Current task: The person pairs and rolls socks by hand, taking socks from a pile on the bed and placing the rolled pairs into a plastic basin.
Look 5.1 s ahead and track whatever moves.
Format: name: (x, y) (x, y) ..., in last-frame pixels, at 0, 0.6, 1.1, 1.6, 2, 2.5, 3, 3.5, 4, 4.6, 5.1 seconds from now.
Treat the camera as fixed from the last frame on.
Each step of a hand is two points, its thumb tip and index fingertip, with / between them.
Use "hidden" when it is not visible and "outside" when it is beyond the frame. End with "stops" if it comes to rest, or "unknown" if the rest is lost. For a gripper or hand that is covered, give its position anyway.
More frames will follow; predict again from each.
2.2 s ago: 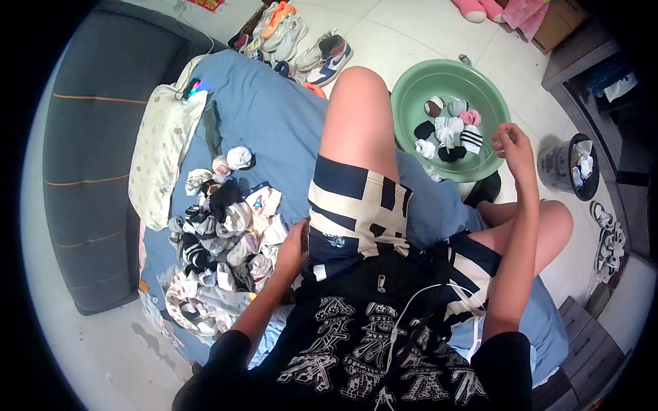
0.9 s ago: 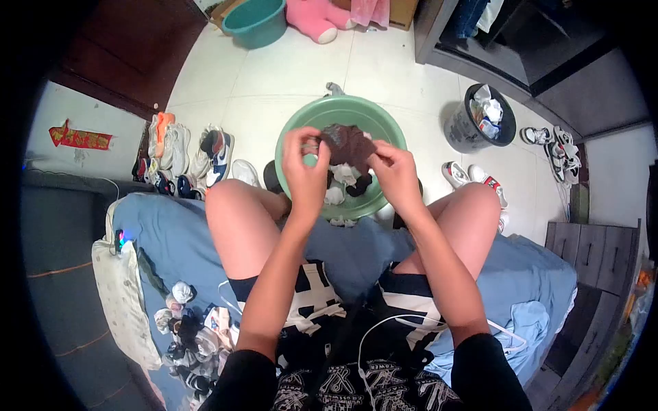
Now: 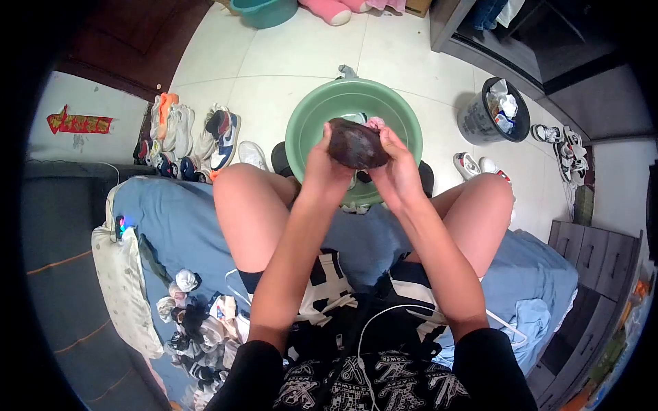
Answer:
brown sock pair with white logo: (357, 145) (356, 135) (348, 140) (347, 142) (348, 138) (373, 139) (403, 151) (353, 132) (361, 137) (352, 166) (371, 160)
left hand: (326, 124)/(347, 121) (344, 117)/(358, 133) (327, 122)/(348, 122) (298, 122)/(323, 122) (287, 123)/(308, 123) (266, 121)/(272, 114) (356, 154)/(369, 138) (351, 140)/(346, 122) (347, 147)/(354, 136) (340, 138)/(351, 139) (361, 150)/(363, 132)
right hand: (386, 131)/(371, 125) (382, 131)/(366, 131) (376, 144)/(371, 133) (391, 135)/(388, 131) (414, 124)/(409, 123) (462, 130)/(457, 125) (428, 129)/(414, 119) (393, 132)/(395, 126) (382, 139)/(374, 133) (387, 138)/(385, 141) (399, 132)/(383, 121)

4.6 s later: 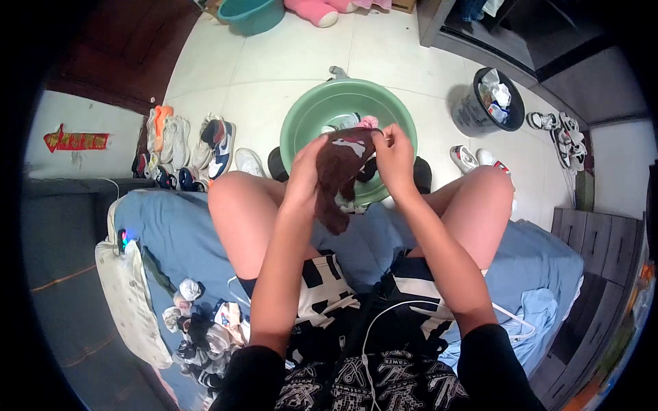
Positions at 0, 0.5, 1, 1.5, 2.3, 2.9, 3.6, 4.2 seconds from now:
brown sock pair with white logo: (342, 166) (359, 158) (364, 157) (350, 160) (356, 146) (350, 161) (359, 152) (383, 138)
left hand: (327, 139)/(339, 140) (349, 149)/(350, 131) (337, 135)/(345, 134) (329, 131)/(342, 129) (338, 131)/(340, 126) (338, 136)/(339, 133) (349, 138)/(350, 127) (296, 128)/(311, 125)
right hand: (376, 136)/(375, 139) (387, 128)/(370, 119) (380, 127)/(367, 119) (368, 135)/(368, 133) (371, 137)/(363, 128) (370, 140)/(351, 138) (375, 134)/(372, 140) (382, 138)/(399, 129)

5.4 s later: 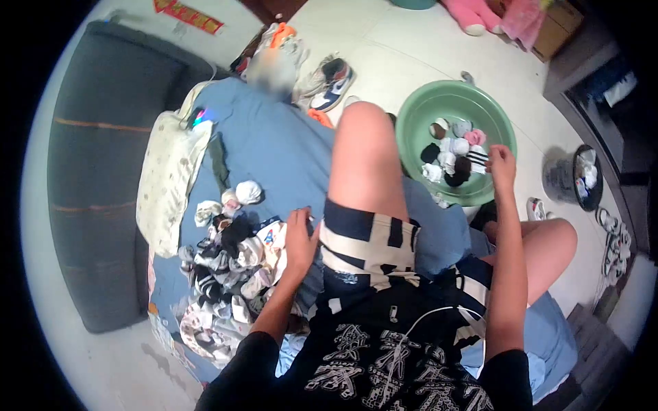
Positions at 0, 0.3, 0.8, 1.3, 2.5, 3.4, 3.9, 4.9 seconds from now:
white sock pair with red print and black toes: (249, 192) (249, 192) (249, 192) (249, 192) (525, 129) (509, 124) (518, 131) (503, 145)
left hand: (318, 225)/(309, 210) (285, 246)/(274, 233) (246, 232)/(242, 225) (260, 213)/(246, 199) (530, 131)/(529, 115) (495, 111)/(493, 109) (510, 134)/(510, 114) (502, 115)/(504, 117)
right hand: (494, 148)/(491, 149) (492, 148)/(488, 150) (492, 149)/(489, 149) (493, 147)/(490, 149) (540, 146)/(538, 139) (521, 145)/(525, 128) (516, 141)/(521, 135) (531, 137)/(514, 126)

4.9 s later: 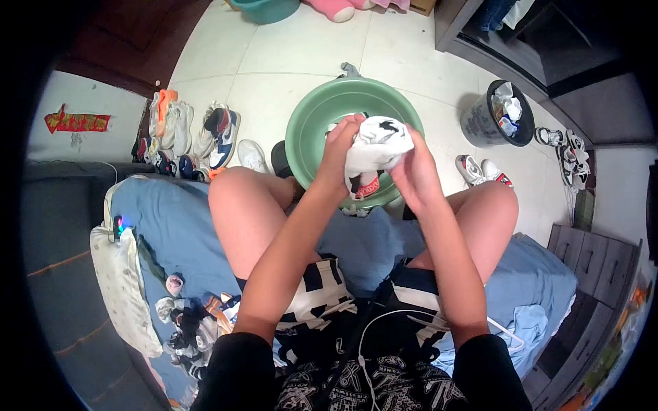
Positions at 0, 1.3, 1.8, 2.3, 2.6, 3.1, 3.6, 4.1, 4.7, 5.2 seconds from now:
white sock pair with red print and black toes: (374, 152) (395, 147) (438, 169) (416, 154) (396, 136) (375, 131) (379, 137) (381, 132) (381, 143) (369, 137)
left hand: (360, 120)/(365, 120) (367, 131)/(375, 133) (407, 157)/(427, 158) (377, 132)/(394, 128) (377, 135)/(384, 130) (348, 130)/(342, 121) (379, 139)/(377, 132) (385, 146)/(378, 131) (370, 141)/(377, 137) (354, 137)/(362, 129)
right hand: (407, 126)/(383, 121) (426, 124)/(414, 109) (467, 140)/(451, 92) (468, 124)/(478, 115) (432, 126)/(433, 126) (412, 127)/(412, 128) (380, 152)/(384, 145) (388, 145)/(393, 146) (402, 137)/(388, 132) (392, 151)/(393, 140)

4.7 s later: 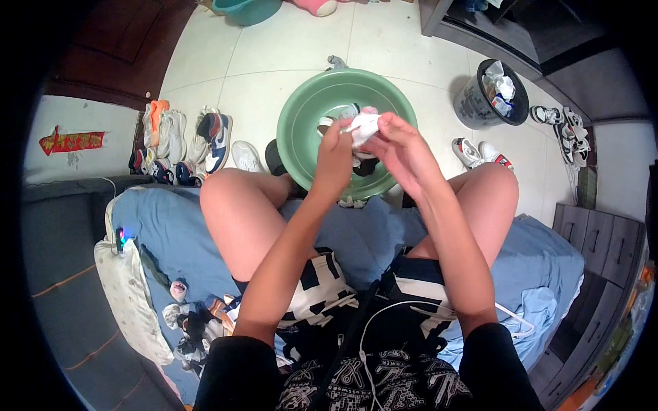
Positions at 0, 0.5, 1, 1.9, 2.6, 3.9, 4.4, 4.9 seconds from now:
white sock pair with red print and black toes: (363, 129) (354, 126) (345, 142) (353, 145) (383, 108) (382, 151) stops
blue, pink and cream sock pair: (179, 289) (179, 289) (179, 289) (179, 289) (179, 289) (179, 289) (178, 287) (166, 210)
left hand: (352, 129)/(360, 124) (335, 126)/(343, 117) (320, 118)/(331, 113) (342, 123)/(347, 121) (316, 117)/(316, 112) (176, 276)/(175, 272) (181, 291)/(170, 288) (174, 223)/(154, 201)
right hand: (382, 121)/(368, 118) (376, 137)/(376, 126) (359, 144)/(352, 127) (377, 127)/(371, 118) (386, 114)/(395, 104) (273, 232)/(268, 233) (276, 241)/(273, 244) (306, 187)/(300, 188)

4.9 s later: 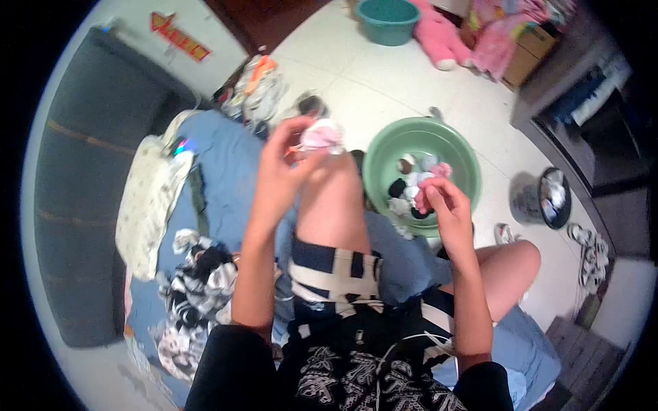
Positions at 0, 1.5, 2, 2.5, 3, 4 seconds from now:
blue, pink and cream sock pair: (322, 138) (456, 169) (457, 176) (459, 174) (468, 159) (468, 169)
left hand: (326, 151)/(315, 124) (444, 158)/(455, 160) (458, 151)/(466, 159) (453, 151)/(457, 152) (413, 123)/(426, 114) (471, 172)/(477, 159)
right hand: (429, 188)/(421, 187) (479, 170)/(470, 160) (476, 169)/(467, 167) (478, 165)/(463, 158) (511, 171)/(497, 170) (474, 176)/(485, 158)

